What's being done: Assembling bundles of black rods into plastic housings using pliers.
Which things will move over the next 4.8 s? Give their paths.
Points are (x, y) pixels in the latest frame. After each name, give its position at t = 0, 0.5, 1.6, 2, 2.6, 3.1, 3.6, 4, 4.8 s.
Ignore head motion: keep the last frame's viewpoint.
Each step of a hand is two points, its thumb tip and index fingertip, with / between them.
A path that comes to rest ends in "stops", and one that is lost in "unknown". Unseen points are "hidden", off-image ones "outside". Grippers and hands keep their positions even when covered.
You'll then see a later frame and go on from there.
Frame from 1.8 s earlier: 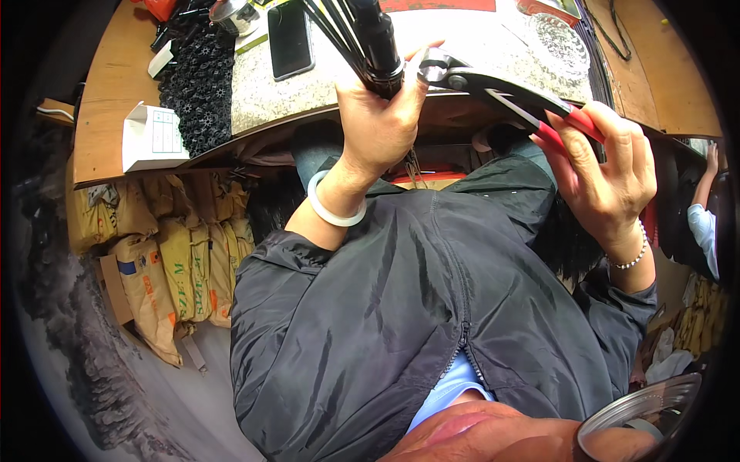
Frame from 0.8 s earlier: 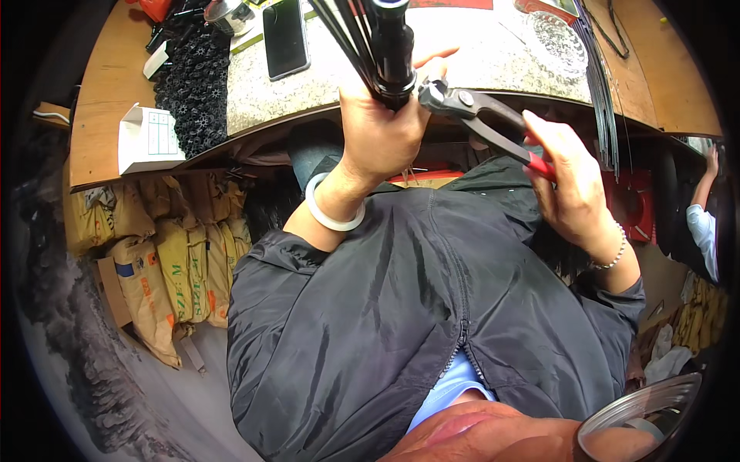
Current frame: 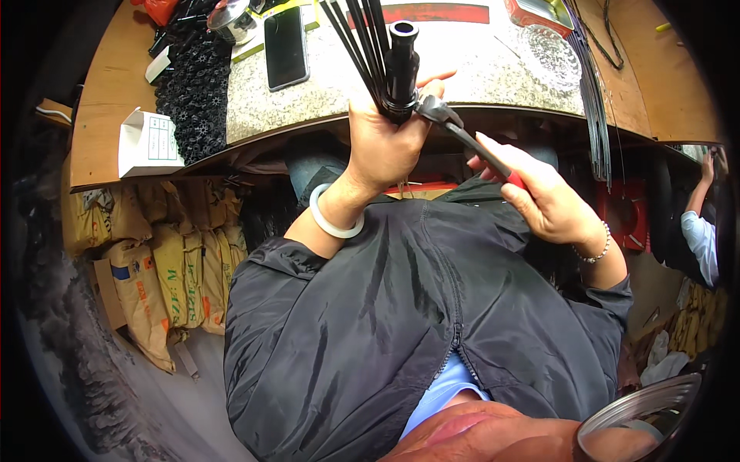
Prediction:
red-handled pliers: (468, 140) (495, 113) (587, 58) (463, 153) (468, 153) (452, 163) (441, 167) (483, 181) (472, 193)
bundle of black umbrella ribs with tubular runner: (391, 88) (386, 82) (405, 80) (404, 92) (379, 101) (378, 102) (377, 106) (381, 102) (369, 104)
left hand: (439, 89)/(447, 75) (427, 82)/(428, 62) (460, 86)/(464, 84) (462, 96)/(460, 90) (440, 94)/(442, 80) (440, 96)/(444, 84) (435, 99)/(439, 86) (439, 100)/(444, 90) (431, 95)/(438, 83)
right hand: (503, 189)/(481, 136) (492, 153)/(500, 160) (525, 64)/(514, 67) (485, 99)/(491, 83) (474, 107)/(476, 80) (462, 104)/(470, 84) (457, 110)/(463, 83) (451, 95)/(464, 85) (443, 99)/(454, 88)

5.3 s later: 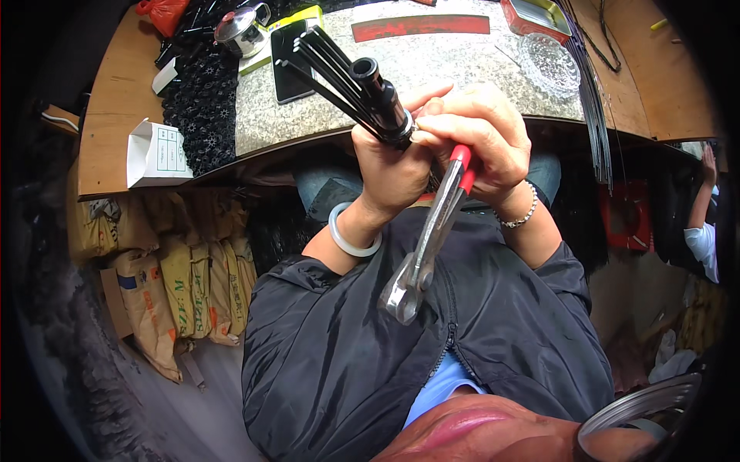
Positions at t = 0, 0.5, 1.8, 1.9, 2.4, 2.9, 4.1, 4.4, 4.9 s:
red-handled pliers: (439, 219) (466, 47) (462, 133) (467, 129) (469, 78) (477, 80) stops
bundle of black umbrella ribs with tubular runner: (384, 118) (386, 108) (369, 92) (379, 92) (292, 111) (473, 186) (485, 125) (494, 125) (511, 139)
left hand: (439, 122)/(441, 93) (431, 104)/(433, 86) (420, 92)/(426, 65) (417, 92)/(428, 66) (325, 66)/(333, 40) (387, 139)/(432, 155) (232, 98)/(227, 93) (222, 92)/(220, 86) (483, 116)/(482, 129)
right hand: (423, 142)/(429, 120) (422, 105)/(433, 62) (498, 154)/(503, 159) (499, 152)/(513, 154) (490, 98)/(493, 73) (606, 250)/(577, 183) (455, 136)/(464, 90) (475, 128)/(474, 68) (587, 76)/(489, 53)

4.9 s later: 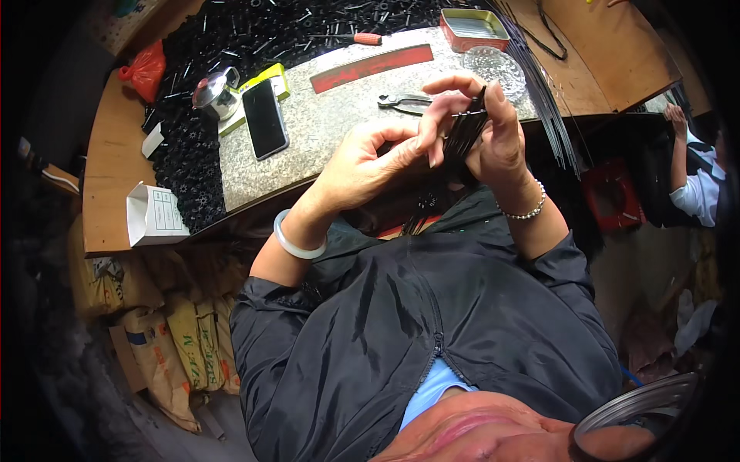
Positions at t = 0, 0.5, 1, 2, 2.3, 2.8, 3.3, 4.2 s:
bundle of black umbrella ribs with tubular runner: (451, 156) (455, 177) (459, 207) (440, 174) (432, 170) (436, 150) (443, 149) (446, 155)
round black plastic notch cap: hidden hidden hidden hidden hidden hidden (426, 56) (440, 76)
left hand: (424, 143)/(429, 154) (442, 170)/(438, 163) (379, 172)/(374, 157) (405, 172)/(403, 164) (409, 176)/(407, 169) (356, 92)/(360, 75) (409, 54)/(430, 33) (435, 107)/(435, 53)
right hand: (500, 79)/(419, 85) (514, 112)/(421, 89) (567, 216)/(515, 114) (490, 147)/(435, 120) (471, 140)/(433, 103) (442, 128)/(434, 105) (445, 142)/(436, 136) (433, 140)/(426, 140)

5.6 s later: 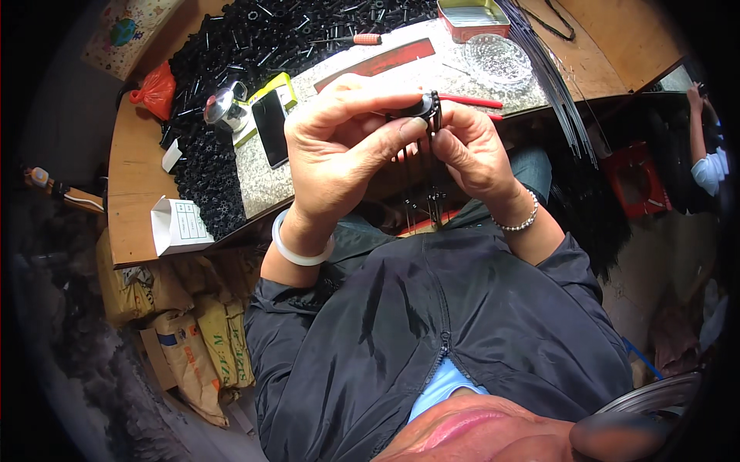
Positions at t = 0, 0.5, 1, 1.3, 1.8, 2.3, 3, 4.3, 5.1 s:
red-handled pliers: (453, 104) (453, 104) (453, 104) (453, 104) (453, 104) (453, 104) (426, 104) (419, 156) (420, 164)
bundle of black umbrella ribs with tubular runner: (429, 159) (425, 173) (427, 166) (419, 173) (400, 158) (383, 169) (336, 169) (350, 167) (362, 170)
round black plastic notch cap: (412, 107) (414, 114) (394, 105) (393, 109) (378, 105) (360, 134) (310, 146) (338, 139) (354, 145)
left hand: (413, 130)/(412, 89) (407, 141)/(399, 76) (402, 122)/(398, 77) (412, 126)/(411, 87) (411, 128)/(385, 39) (417, 119)/(424, 107) (345, 117)/(366, 110) (357, 117)/(374, 102) (375, 122)/(389, 108)
right hand: (436, 140)/(411, 129) (433, 141)/(377, 126) (406, 143)/(417, 136) (419, 152)/(421, 134) (402, 151)/(386, 156) (387, 170)/(377, 149) (440, 119)/(448, 104) (468, 186)/(447, 153) (465, 196)/(429, 154)

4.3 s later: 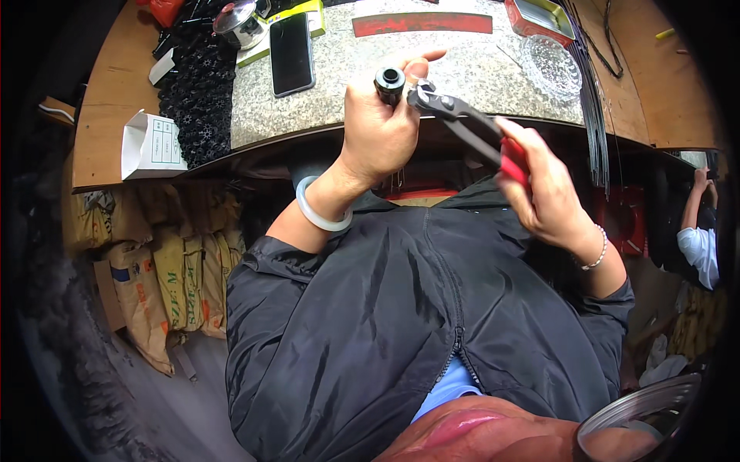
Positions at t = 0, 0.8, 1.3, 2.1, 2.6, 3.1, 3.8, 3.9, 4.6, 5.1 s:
red-handled pliers: (476, 131) (474, 139) (481, 145) (534, 54) (535, 48) (561, 49) (508, 172) (505, 172) (503, 212) (484, 209)
bundle of black umbrella ribs with tubular runner: (393, 115) (404, 123) (416, 119) (422, 123) (423, 122) (432, 126) (446, 136) (442, 135) (444, 136) (447, 139)
round black plastic notch cap: (390, 80) (403, 93) (411, 94) (415, 93) (419, 93) (426, 98) (445, 112) (440, 113) (444, 113) (448, 116)
left hand: (427, 63)/(443, 56) (440, 77)/(454, 68) (445, 78)/(462, 75) (456, 81)/(476, 77) (461, 82)/(481, 80) (472, 88)/(490, 88) (490, 104)/(500, 106) (487, 102)/(497, 106) (493, 101)/(505, 91) (503, 123)/(507, 93)
right hand: (509, 178)/(501, 138) (500, 186)/(477, 131) (489, 169)/(493, 194) (553, 66)/(555, 61) (556, 64)/(555, 54) (554, 54)/(557, 57) (510, 109)/(514, 91) (506, 109)/(511, 90) (484, 137)/(503, 117) (473, 140)/(487, 115)

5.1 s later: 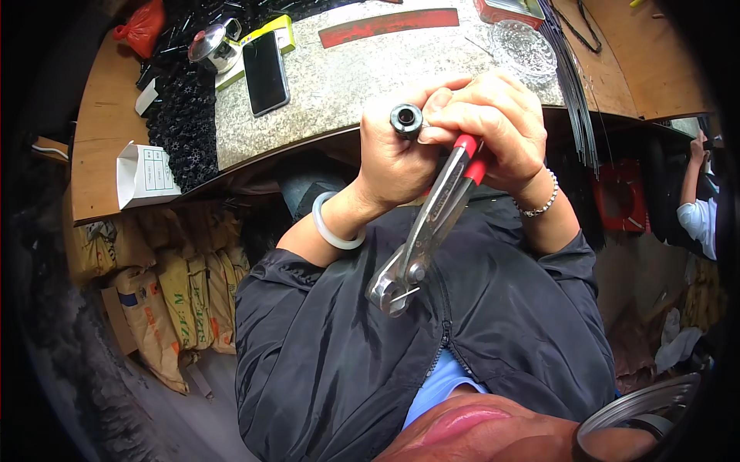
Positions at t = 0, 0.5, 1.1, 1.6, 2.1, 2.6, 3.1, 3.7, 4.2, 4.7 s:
red-handled pliers: (439, 208) (453, 228) (485, 111) (490, 114) (469, 107) (483, 67) (484, 72) (505, 54) (513, 57) (479, 87)
bundle of black umbrella ribs with tubular runner: (408, 141) (415, 141) (367, 111) (373, 114) (363, 109) (367, 92) (453, 92) hidden hidden hidden
round black plastic notch cap: (406, 118) (413, 122) (350, 82) (363, 86) (344, 71) (346, 32) (473, 1) hidden hidden hidden
left hand: (462, 116)/(464, 84) (468, 113)/(472, 81) (393, 59)/(418, 61) (402, 69)/(429, 70) (390, 47)/(425, 49) (397, 30)/(422, 20) (441, 162)/(433, 141) (287, 282)/(268, 276) (286, 288)/(272, 286) (341, 201)/(338, 204)
right hand: (432, 138)/(440, 111) (426, 140)/(449, 121) (494, 159)/(461, 121) (511, 160)/(496, 135) (487, 149)/(472, 142) (504, 108)/(491, 84) (484, 93)/(485, 68) (466, 80)/(467, 62) (491, 77)/(492, 64) (597, 81)/(606, 88)

